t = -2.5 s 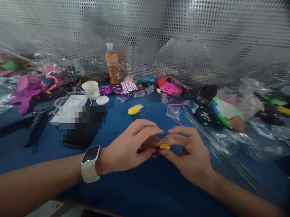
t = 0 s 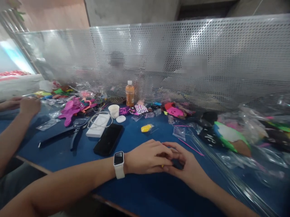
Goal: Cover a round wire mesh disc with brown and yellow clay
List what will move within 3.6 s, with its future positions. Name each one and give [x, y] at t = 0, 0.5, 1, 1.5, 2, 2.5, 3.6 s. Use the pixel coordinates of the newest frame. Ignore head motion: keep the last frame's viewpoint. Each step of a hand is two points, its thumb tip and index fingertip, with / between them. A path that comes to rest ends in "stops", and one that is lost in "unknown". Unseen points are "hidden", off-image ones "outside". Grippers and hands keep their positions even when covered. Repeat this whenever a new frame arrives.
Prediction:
small yellow clay piece: [162, 166] [163, 164] [162, 165] [164, 165] [165, 164] [165, 164] [165, 157]
left hand: [169, 173]/[170, 166] [168, 168]/[166, 165] [169, 170]/[166, 166] [170, 170]/[172, 166] [170, 170]/[173, 166] [170, 166]/[171, 165] [154, 145]/[159, 145]
right hand: [161, 167]/[160, 145] [163, 166]/[161, 146] [161, 168]/[160, 148] [162, 170]/[161, 147] [165, 168]/[163, 145] [164, 168]/[162, 146] [165, 156]/[164, 156]

